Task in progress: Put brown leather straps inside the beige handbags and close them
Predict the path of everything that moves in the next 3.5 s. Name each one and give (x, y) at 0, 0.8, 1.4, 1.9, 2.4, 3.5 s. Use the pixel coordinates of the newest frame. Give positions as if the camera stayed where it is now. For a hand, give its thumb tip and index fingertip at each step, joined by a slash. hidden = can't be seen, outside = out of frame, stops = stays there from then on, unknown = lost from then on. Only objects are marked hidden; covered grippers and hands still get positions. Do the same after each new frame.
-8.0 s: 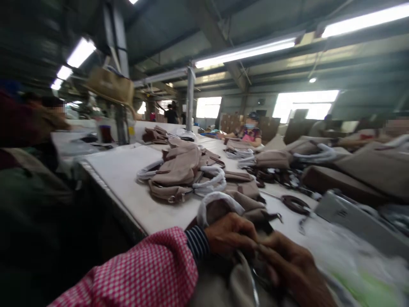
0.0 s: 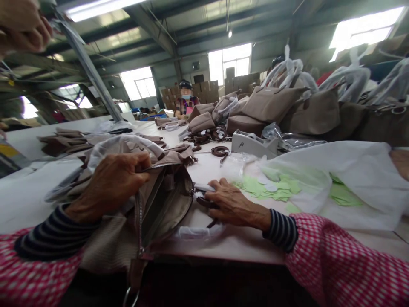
beige handbag with wrapped handles: (137, 222) (140, 220) (139, 218) (132, 217) (149, 207) (158, 207)
coiled brown leather strap: (206, 197) (182, 182) (171, 204) hidden hidden hidden
left hand: (145, 176)/(143, 177) (149, 178)/(149, 178) (157, 178)/(154, 179) (157, 173)/(151, 172) (125, 190)/(122, 172) (137, 185)/(147, 193)
right hand: (210, 207)/(207, 201) (183, 178)/(187, 179) (171, 217)/(173, 203) (168, 213)/(163, 207) (181, 198)/(177, 197) unknown

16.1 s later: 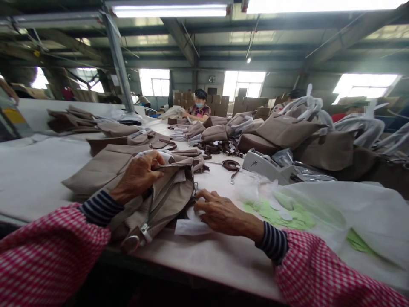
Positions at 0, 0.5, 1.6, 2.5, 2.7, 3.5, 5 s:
beige handbag with wrapped handles: (157, 200) (152, 196) hidden (138, 205) (131, 208) (146, 207) (182, 162)
coiled brown leather strap: (199, 207) (191, 218) (185, 204) (161, 189) hidden hidden hidden
beige handbag with wrapped handles: (102, 171) (102, 171) (102, 171) (102, 171) (102, 171) (102, 171) (110, 167)
left hand: (160, 172)/(161, 165) (154, 158)/(160, 152) unknown
right hand: (205, 213)/(198, 214) (213, 223)/(207, 231) (198, 208)/(198, 207) (167, 208)/(167, 207) (158, 217)/(160, 215) unknown

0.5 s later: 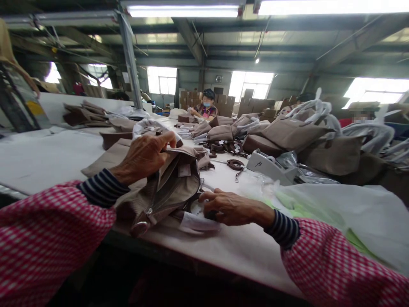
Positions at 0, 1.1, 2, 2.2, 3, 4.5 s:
beige handbag with wrapped handles: (163, 188) hidden (150, 195) (144, 197) (155, 199) (189, 159)
coiled brown leather strap: (201, 207) (201, 191) (177, 179) hidden hidden hidden
beige handbag with wrapped handles: (112, 160) (112, 160) (112, 160) (112, 160) (112, 160) (123, 159)
right hand: (217, 216)/(212, 224) (205, 201)/(205, 201) (175, 200)/(176, 199) (166, 208)/(168, 206) unknown

